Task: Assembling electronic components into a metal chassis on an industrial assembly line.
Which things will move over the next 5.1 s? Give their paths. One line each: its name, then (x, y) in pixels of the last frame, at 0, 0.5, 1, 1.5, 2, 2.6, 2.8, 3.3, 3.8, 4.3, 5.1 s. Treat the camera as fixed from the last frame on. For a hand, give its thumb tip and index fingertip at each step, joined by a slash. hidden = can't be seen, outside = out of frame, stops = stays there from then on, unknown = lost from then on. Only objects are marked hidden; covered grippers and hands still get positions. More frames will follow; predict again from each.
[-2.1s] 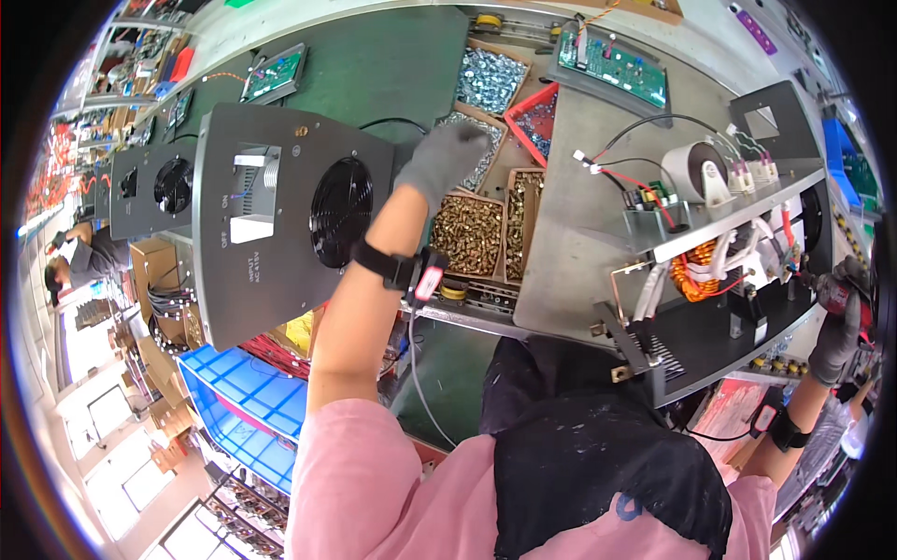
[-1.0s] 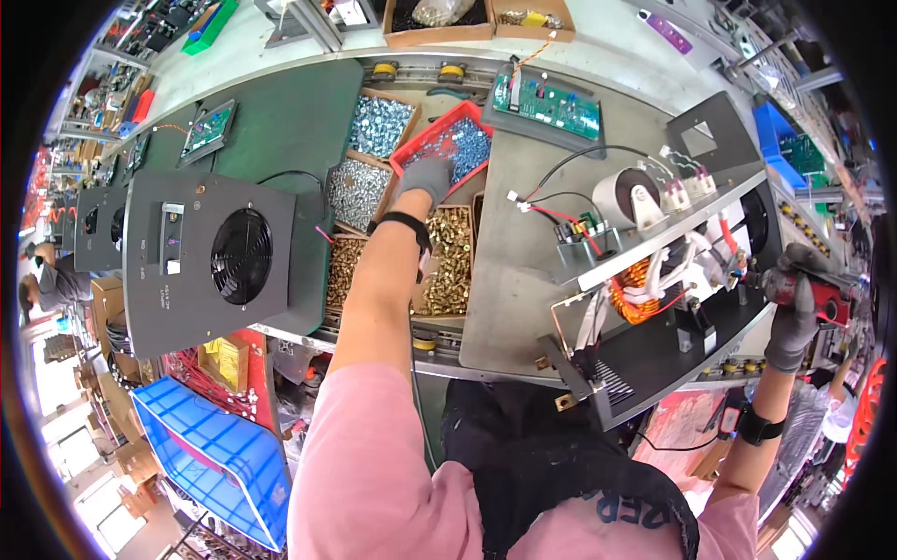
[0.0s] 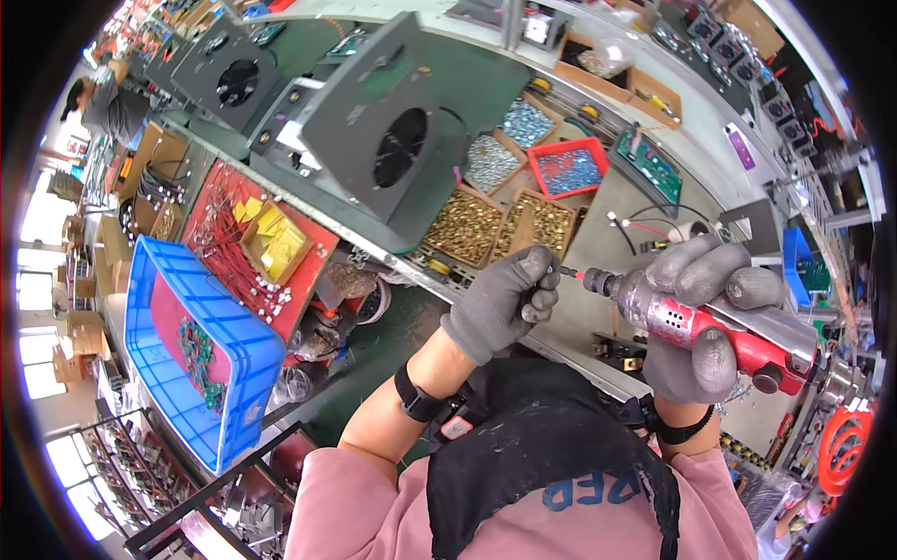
red pneumatic screwdriver: (715, 330) (369, 280) (394, 233) (548, 243) (731, 331) (831, 411) (836, 377) (831, 303) (818, 273) (808, 266) (839, 323)
small yellow plate: hidden hidden hidden hidden (376, 300) (742, 294) (729, 289) (722, 293) (722, 287) stops
small silver screw: (558, 267) (410, 267) (338, 232) (439, 224) (605, 243) (815, 357) (819, 331) (810, 288) hidden hidden hidden
left hand: (538, 251)/(543, 269) (396, 243)/(401, 265) (303, 249)/(304, 247) (283, 263)/(279, 264) (368, 268)/(368, 270) (769, 284)/(756, 285) (758, 283)/(745, 277) (746, 304)/(739, 278) (745, 292)/(742, 270) (743, 286)/(736, 273) (769, 275)/(762, 279)
right hand: (706, 361)/(739, 284) (355, 311)/(373, 231) (404, 244)/(401, 158) (583, 258)/(601, 210) (749, 381)/(787, 311) (830, 418)/(843, 401) (837, 385)/(846, 368) (831, 299)/(834, 282) (806, 263)/(812, 248) (791, 261)/(800, 248) (841, 331)/(848, 309)

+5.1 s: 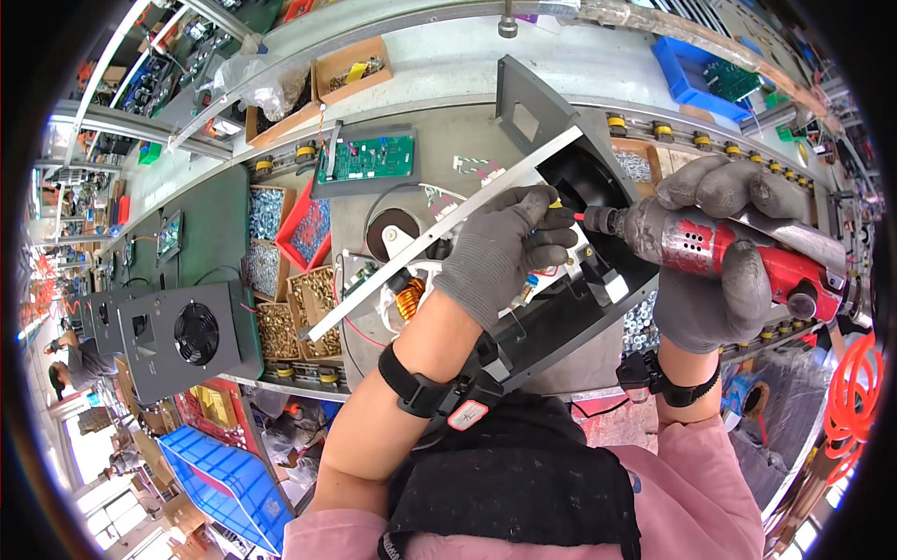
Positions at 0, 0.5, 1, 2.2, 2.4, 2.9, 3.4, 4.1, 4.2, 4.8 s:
red pneumatic screwdriver: (729, 252) (693, 260) (682, 268) (626, 314) (655, 283) (612, 264) (600, 261) (686, 306) (689, 317) (647, 182)
open metal chassis with components: (505, 266) (505, 266) (505, 266) (505, 266) (505, 266) (487, 273) (493, 277) (478, 281) stops
left hand: (540, 193)/(550, 196) (540, 186)/(549, 199) (527, 196)/(547, 214) (510, 228)/(524, 240) (533, 262)/(531, 266) (540, 358)/(545, 349) (553, 351)/(551, 349) (515, 254)/(532, 243) (515, 252)/(530, 243) (494, 257)/(487, 247)
right hand: (747, 276)/(761, 182) (676, 282)/(716, 197) (666, 289)/(703, 201) (587, 297)/(615, 278) (615, 272)/(652, 245) (586, 273)/(617, 211) (587, 281)/(619, 208) (718, 343)/(748, 259) (715, 357)/(748, 271) (627, 168)/(622, 133)

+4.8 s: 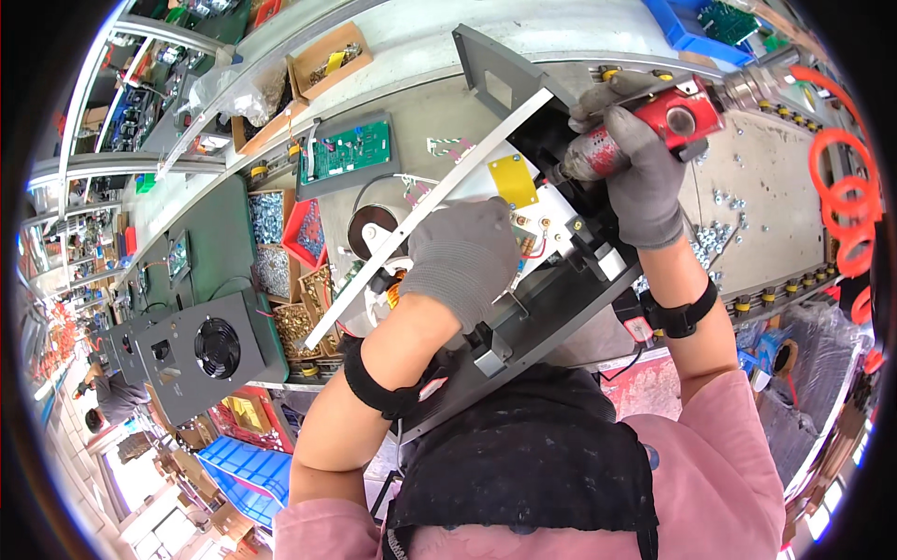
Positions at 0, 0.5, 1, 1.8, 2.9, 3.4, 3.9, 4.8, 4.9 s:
red pneumatic screwdriver: (648, 133) (666, 121) (664, 164) (623, 261) (568, 240) (507, 262) (474, 259) (523, 234) (538, 240)
open metal chassis with components: (484, 259) (484, 259) (484, 259) (484, 259) (480, 257) (474, 279) (453, 274) (426, 252) (427, 253)
left hand: (496, 231)/(489, 221) (509, 227)/(513, 214) (517, 229)/(521, 214) (465, 344)/(476, 329) (446, 401)/(443, 390) (325, 331)/(322, 314) (298, 306)/(293, 293) (280, 293)/(283, 263) (279, 295)/(284, 265)
right hand: (623, 120)/(612, 82) (661, 93)/(643, 77) (638, 158)/(635, 109) (575, 240)/(600, 219) (544, 253)/(561, 180) (509, 284)/(515, 203) (475, 345)/(466, 251) (484, 247)/(546, 224) (501, 248)/(567, 232)

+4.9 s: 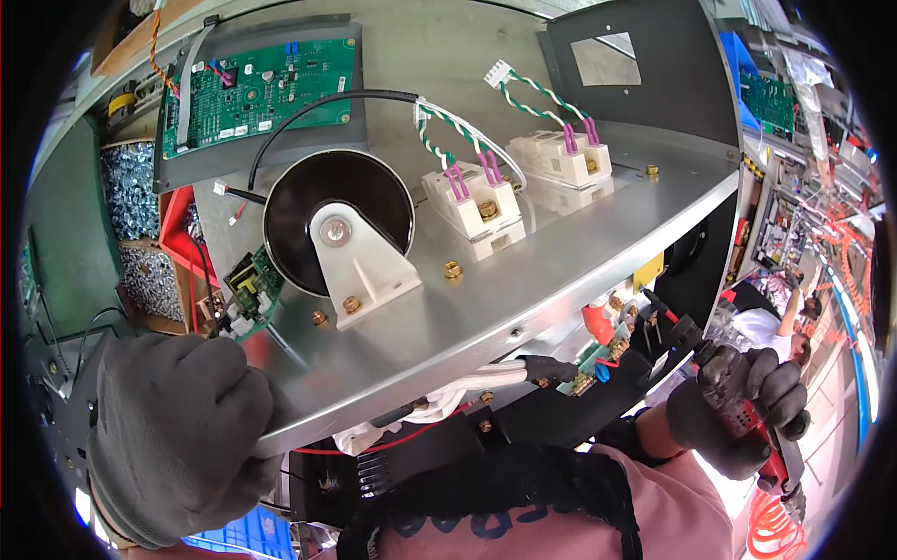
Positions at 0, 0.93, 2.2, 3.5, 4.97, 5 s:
red pneumatic screwdriver: (740, 413) (741, 416) (735, 425) (795, 330) (754, 355) (755, 360)
open metal chassis with components: (505, 322) (503, 308) (506, 301) (544, 292) (582, 355) (582, 350)
left hand: (259, 458)/(248, 405) (295, 426)/(290, 390) (319, 357)/(322, 321) (433, 475)/(430, 460) (482, 419)/(462, 369) (483, 415)/(466, 362)
right hand: (759, 457)/(766, 425) (761, 462)/(771, 425) (738, 490)/(763, 456) (805, 326)/(831, 281) (726, 328)/(756, 321) (727, 331)/(755, 325)

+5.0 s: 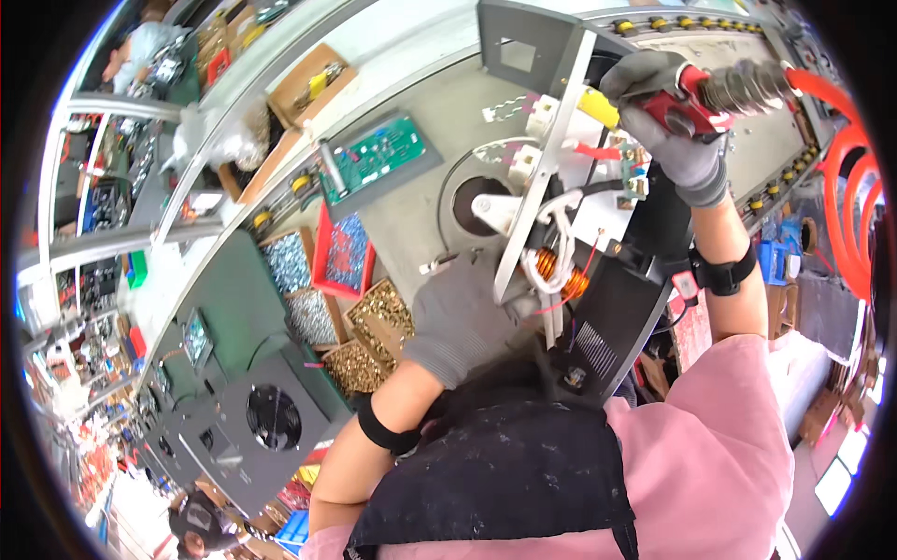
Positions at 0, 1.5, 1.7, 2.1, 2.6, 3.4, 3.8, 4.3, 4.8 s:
red pneumatic screwdriver: (683, 105) (700, 45) (680, 19) (680, 66) (596, 126) (737, 294) (723, 303) (679, 192) (655, 169)
open metal chassis with components: (586, 221) (584, 169) (584, 174) (570, 225) (495, 280) stops
left hand: (518, 291)/(488, 252) (502, 279)/(492, 224) (500, 265)/(490, 226) (447, 273)/(449, 244) (304, 395)/(298, 343) (512, 184)/(536, 203) (494, 195)/(527, 195) (499, 256)/(509, 227) (471, 269)/(486, 248)
right hand: (625, 109)/(620, 81) (670, 38)/(663, 20) (648, 25)/(646, 6) (647, 78)/(629, 41) (548, 171)/(530, 142) (742, 307)/(756, 190) (687, 322)/(710, 235) (616, 201)/(619, 143) (575, 195)/(582, 159)

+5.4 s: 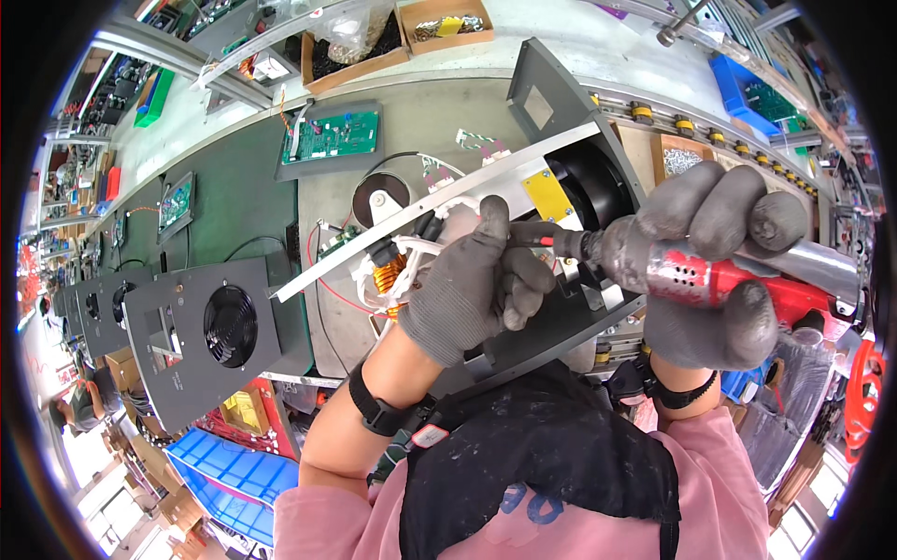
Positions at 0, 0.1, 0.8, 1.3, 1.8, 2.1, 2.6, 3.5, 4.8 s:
red pneumatic screwdriver: (722, 277) (711, 276) (696, 218) (617, 131) (615, 119) (639, 124) (644, 131) (634, 123) (669, 389)
open metal chassis with components: (491, 252) (491, 252) (491, 252) (491, 252) (491, 252) (491, 252) (491, 252) (491, 252) (496, 282)
left hand: (488, 200)/(544, 241) (494, 202)/(547, 258) (496, 196)/(566, 265) (499, 222)/(550, 266) (514, 254)/(542, 276) (514, 254)/(539, 276) (513, 254)/(538, 275) (515, 254)/(539, 275) (450, 239)/(477, 192)
right hand: (749, 335)/(768, 234) (737, 339)/(754, 234) (699, 249)/(704, 158) (550, 138)/(555, 100) (544, 133)/(555, 104) (579, 127)/(585, 86) (590, 127)/(598, 91) (574, 117)/(591, 90) (657, 395)/(676, 386)

